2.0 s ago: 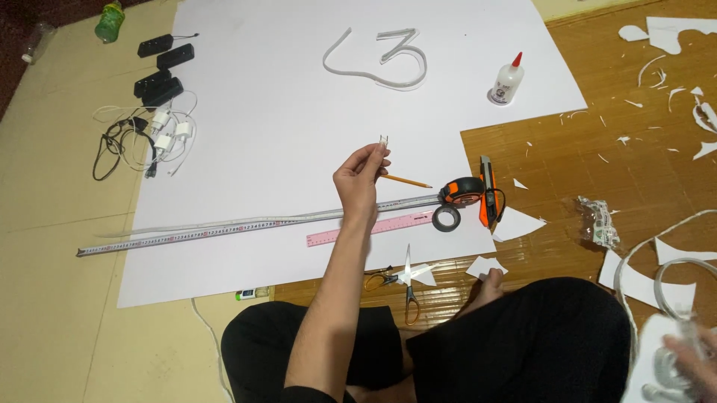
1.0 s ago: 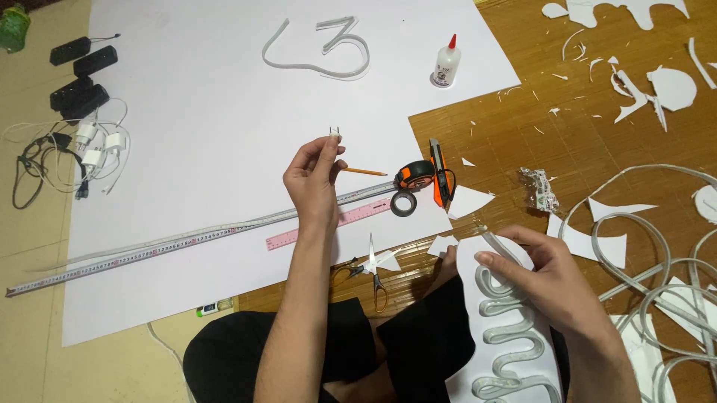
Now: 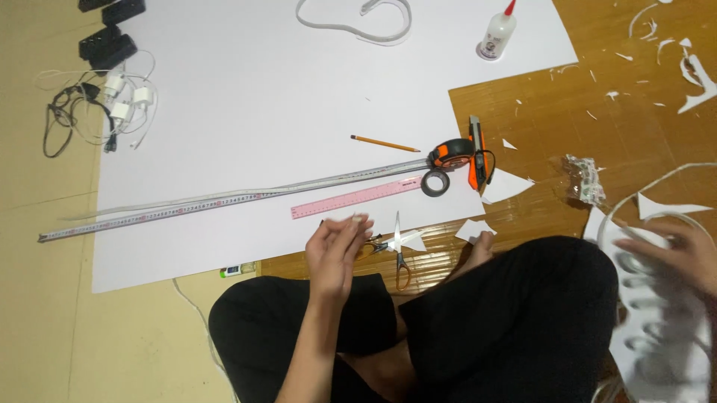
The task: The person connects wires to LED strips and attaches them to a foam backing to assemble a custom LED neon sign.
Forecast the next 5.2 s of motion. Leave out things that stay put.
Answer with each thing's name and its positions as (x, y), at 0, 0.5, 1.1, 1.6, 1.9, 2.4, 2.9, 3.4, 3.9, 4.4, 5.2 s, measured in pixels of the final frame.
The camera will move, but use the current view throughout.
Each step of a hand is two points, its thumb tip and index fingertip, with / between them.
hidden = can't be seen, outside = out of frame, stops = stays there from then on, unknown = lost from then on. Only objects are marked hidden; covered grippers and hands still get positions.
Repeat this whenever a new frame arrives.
white foam sign with LED lettering: (661, 319) (698, 234) (620, 265) (631, 282) (634, 282) (594, 252) stops
small white two-pin connector: (358, 218) (368, 249) (369, 250) (369, 250) (364, 251) (384, 250) (401, 267) (397, 264) (411, 267) (414, 267) (416, 278)
left hand: (352, 225)/(354, 227) (363, 253)/(362, 254) (359, 255)/(358, 246) (360, 257)/(363, 244) (357, 256)/(360, 246) (374, 257)/(376, 249) (392, 269)/(394, 262) (391, 265)/(388, 251) (401, 266)/(403, 260) (405, 269)/(406, 264) (410, 275)/(413, 273)
right hand: (625, 249)/(632, 245) (613, 170)/(615, 148) (564, 225)/(560, 220) (554, 246)/(553, 229) (553, 246)/(554, 229) (553, 226)/(551, 222) (420, 281)/(417, 274) (414, 289)/(412, 281) (419, 281)/(417, 272) (419, 283)/(422, 266) (418, 290)/(420, 272)

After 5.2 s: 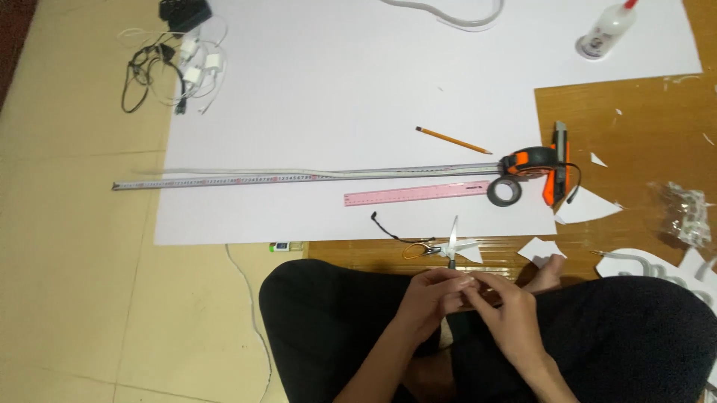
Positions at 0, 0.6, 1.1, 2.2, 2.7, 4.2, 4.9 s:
small white two-pin connector: (467, 283) (497, 274) (504, 289) (547, 309) (568, 327) (554, 324) (552, 318)
left hand: (462, 279)/(465, 277) (446, 257)/(454, 255) (447, 267)/(461, 264) (533, 316)/(539, 309) (550, 328)/(548, 334) (545, 332)/(535, 337) (546, 335)/(543, 331)
right hand: (467, 296)/(472, 276) (491, 280)/(495, 270) (505, 301)/(496, 287) (570, 319)/(549, 320) (643, 322)/(583, 335) (563, 345)/(565, 335) (561, 335)/(562, 326)

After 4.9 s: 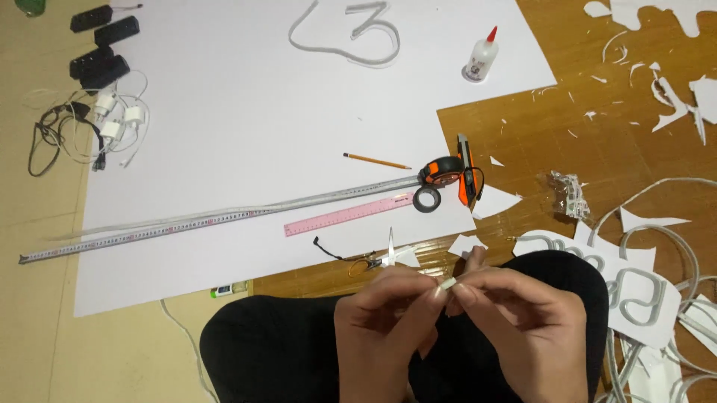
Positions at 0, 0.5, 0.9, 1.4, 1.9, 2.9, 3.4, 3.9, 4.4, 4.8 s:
small white two-pin connector: (448, 283) (443, 283) (441, 286) (438, 279) (410, 241) (400, 244) (406, 244) (417, 235) (428, 252) (434, 251)
left hand: (440, 296)/(437, 293) (432, 293)/(433, 291) (432, 292)/(434, 291) (384, 268)/(402, 270) (392, 265)/(398, 264) (395, 263)/(400, 267) (395, 264)/(403, 264) stops
right hand: (462, 298)/(461, 290) (484, 274)/(462, 284) (456, 289)/(443, 284) (450, 282)/(443, 284) (416, 241)/(410, 242) (406, 245)/(400, 243) (413, 245)/(406, 243) (429, 239)/(419, 240) (439, 257)/(431, 260) (446, 253)/(438, 258)

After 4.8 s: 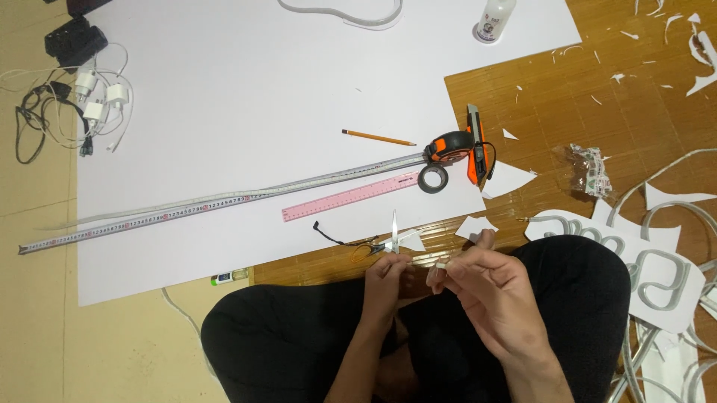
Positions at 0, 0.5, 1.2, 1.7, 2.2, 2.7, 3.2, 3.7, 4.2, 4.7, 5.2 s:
small white two-pin connector: (440, 265) (457, 251) (477, 243) (469, 246) (466, 244) (484, 227) (542, 249) (534, 306) (534, 320) (536, 326) (525, 328)
long straight white LED strip: (235, 195) (235, 195) (235, 195) (233, 197) (234, 198) (225, 204) (291, 216) (303, 239) (307, 242) stops
left hand: (402, 265)/(412, 260) (402, 262)/(411, 259) (393, 248)/(400, 245) (411, 162)/(405, 156) (401, 162)/(396, 160) (395, 180)/(400, 174) (458, 280)/(463, 260) (495, 332)/(504, 325) (502, 348)/(505, 343) (506, 348)/(509, 339) (496, 344)/(501, 330)
right hand: (454, 267)/(445, 274) (471, 253)/(459, 252) (489, 243)/(480, 243) (479, 248)/(468, 249) (475, 246)/(463, 248) (495, 231)/(482, 233) (561, 259)/(547, 242) (561, 322)/(552, 324) (559, 341)/(553, 339) (551, 342)/(556, 353) (543, 344)/(557, 352)

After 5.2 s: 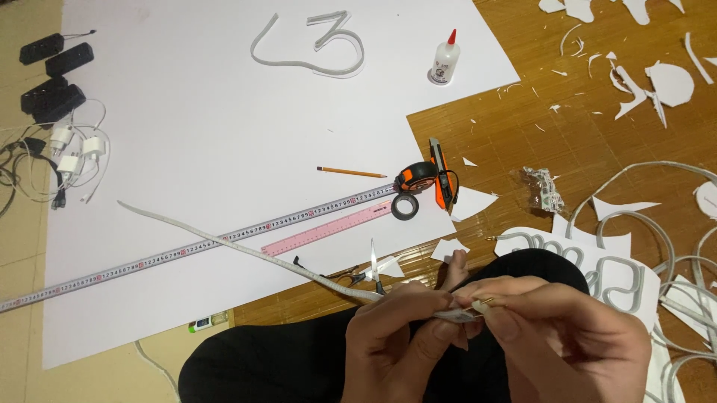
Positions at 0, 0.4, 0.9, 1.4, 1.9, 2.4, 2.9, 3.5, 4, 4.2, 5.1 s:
small white two-pin connector: (479, 307) (479, 303) (482, 313) (480, 331) (477, 334) (479, 334) (484, 335) (486, 334) stops
left hand: (456, 321)/(459, 309) (448, 324)/(451, 305) (448, 329)/(456, 324) (447, 338)/(451, 331) (451, 336)/(457, 337) (455, 336)/(459, 331) (457, 337)/(461, 334) (456, 334)/(460, 331) (456, 335)/(459, 333) stops
right hand: (496, 319)/(505, 321) (500, 315)/(502, 317) (502, 325)/(502, 330) (499, 344)/(491, 328) (494, 348)/(490, 335) (498, 347)/(495, 329) (503, 349)/(498, 330) (504, 350)/(486, 330) (508, 347)/(501, 326) (512, 345)/(509, 325) (511, 348)/(510, 328)

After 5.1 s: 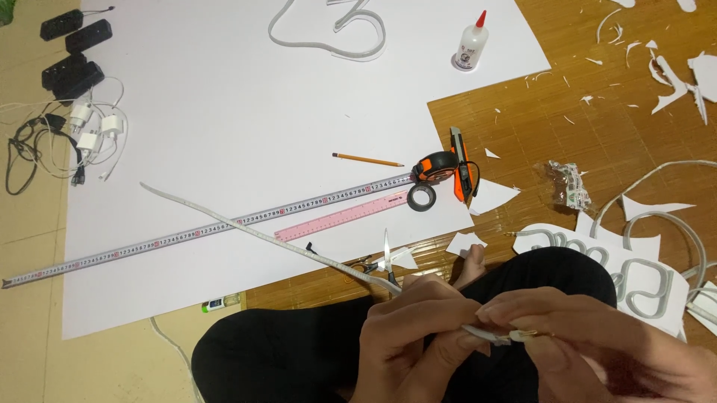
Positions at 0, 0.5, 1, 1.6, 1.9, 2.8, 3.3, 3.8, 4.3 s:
small white two-pin connector: (519, 335) (528, 330) (524, 324) (515, 339) (511, 344) (516, 344) (508, 347) (507, 346) (506, 336)
long straight white LED strip: (303, 253) (306, 252) (307, 252) (315, 252) (316, 252) (319, 252) stops
left hand: (487, 336)/(490, 329) (489, 342)/(489, 323) (487, 344)/(486, 323) (489, 351)/(486, 335) (485, 350)/(485, 339) (489, 355)/(489, 345) (488, 348)/(486, 336) (484, 347)/(484, 331) (481, 341)/(482, 333)
right hand: (541, 348)/(541, 327) (546, 342)/(545, 319) (535, 338)/(539, 324) (530, 354)/(532, 324) (528, 362)/(522, 338) (531, 356)/(532, 335) (512, 356)/(507, 348) (515, 355)/(512, 338) (526, 358)/(519, 333)

